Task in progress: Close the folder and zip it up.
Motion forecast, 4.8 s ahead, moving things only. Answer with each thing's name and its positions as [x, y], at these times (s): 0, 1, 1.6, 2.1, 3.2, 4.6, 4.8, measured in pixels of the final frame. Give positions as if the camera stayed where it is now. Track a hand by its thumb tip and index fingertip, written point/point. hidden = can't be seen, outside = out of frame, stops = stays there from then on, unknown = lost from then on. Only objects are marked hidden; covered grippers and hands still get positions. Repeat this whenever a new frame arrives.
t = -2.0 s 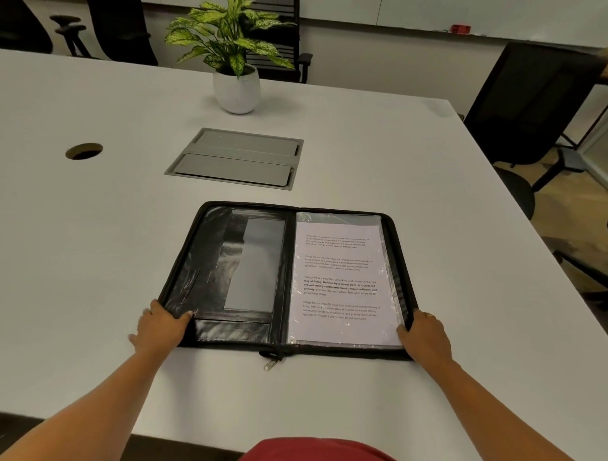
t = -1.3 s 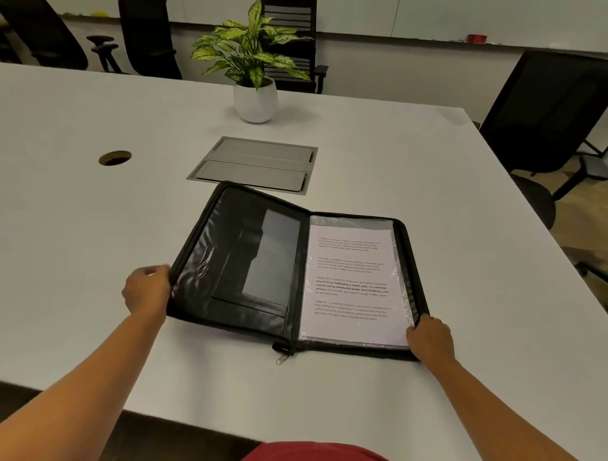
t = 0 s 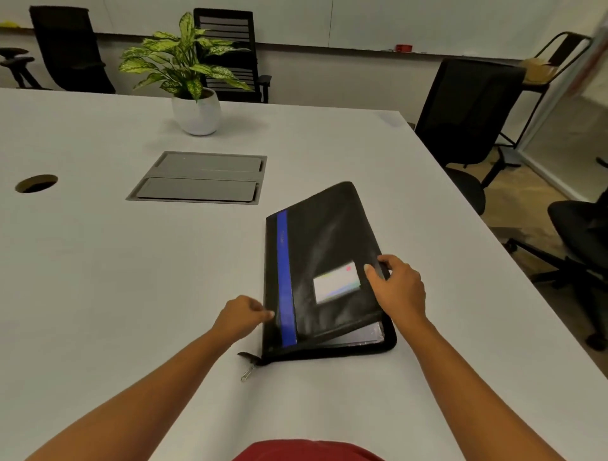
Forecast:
black zip folder with blue stripe: [323, 270] [320, 280] [316, 272] [313, 271] [308, 278] stops
left hand: [274, 311]/[266, 315] [259, 364]/[254, 358] [257, 356]/[254, 354] [255, 362]/[252, 370] [227, 349]/[226, 354] [299, 329]/[280, 294] [296, 334]/[279, 295]
right hand: [366, 264]/[380, 256] [353, 346]/[365, 302] [346, 333]/[362, 303] [264, 373]/[273, 374] [314, 347]/[313, 356] [332, 348]/[338, 371] [353, 350]/[357, 372]

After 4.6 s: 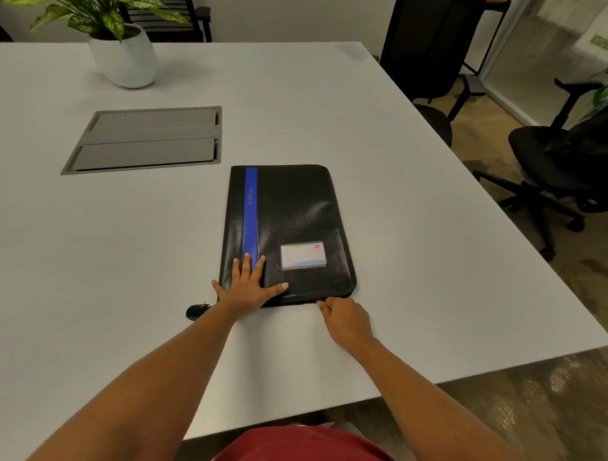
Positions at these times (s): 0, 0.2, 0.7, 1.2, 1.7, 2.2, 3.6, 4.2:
black zip folder with blue stripe: [285, 231] [284, 230] [285, 229] [280, 230] [275, 235] [273, 236] [268, 237] [268, 237]
left hand: [285, 286]/[261, 255] [284, 291]/[260, 256] [284, 292]/[259, 257] [285, 290]/[256, 258] [286, 295]/[254, 263] [290, 249]/[267, 226] [285, 254]/[266, 236] [286, 255]/[267, 237]
right hand: [321, 299]/[329, 319] [342, 298]/[348, 317] [360, 280]/[366, 296] [356, 265]/[360, 273] [352, 271]/[349, 266] [349, 284]/[346, 281] [349, 274]/[346, 272] [344, 261]/[342, 259]

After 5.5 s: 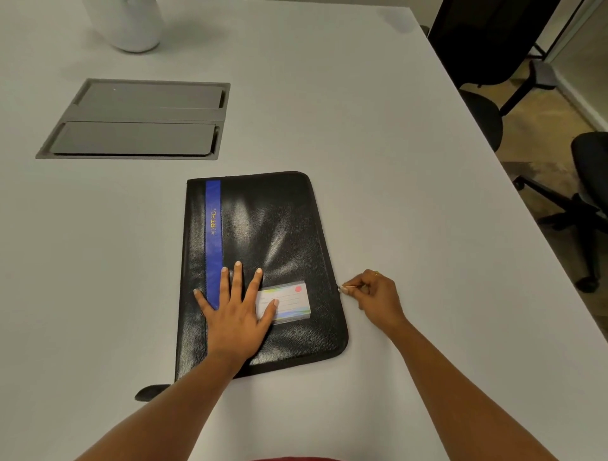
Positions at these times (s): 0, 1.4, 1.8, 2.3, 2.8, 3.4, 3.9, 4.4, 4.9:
black zip folder with blue stripe: [256, 269] [264, 283] [264, 286] [266, 286] [268, 286] [271, 284] stops
left hand: [273, 299]/[257, 267] [245, 258]/[227, 232] [247, 258]/[228, 232] [246, 253]/[229, 235] [246, 258]/[228, 241] [235, 244]/[221, 228] [222, 220]/[192, 207] stops
right hand: [342, 289]/[345, 289] [341, 282]/[341, 280] [337, 241]/[340, 243] [332, 222]/[335, 225] [334, 223]/[330, 226] [331, 212]/[329, 225] [339, 215]/[336, 219] [328, 186]/[331, 186] [312, 173]/[305, 169]

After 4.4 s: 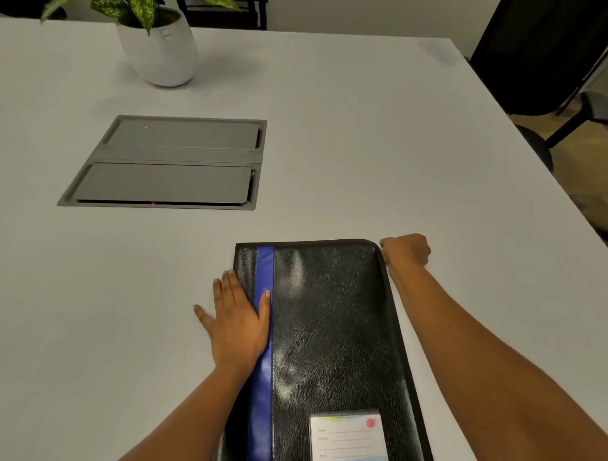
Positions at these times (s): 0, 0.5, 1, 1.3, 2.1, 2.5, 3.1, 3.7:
left hand: [264, 290]/[228, 271] [263, 291]/[228, 272] [264, 290]/[229, 271] [263, 289]/[229, 271] [265, 308]/[238, 275] [255, 292]/[229, 270] [265, 305]/[239, 277] [293, 413]/[271, 364]
right hand: [384, 245]/[392, 249] [366, 230]/[361, 228] [309, 229]/[303, 232] [287, 225]/[284, 226] unknown

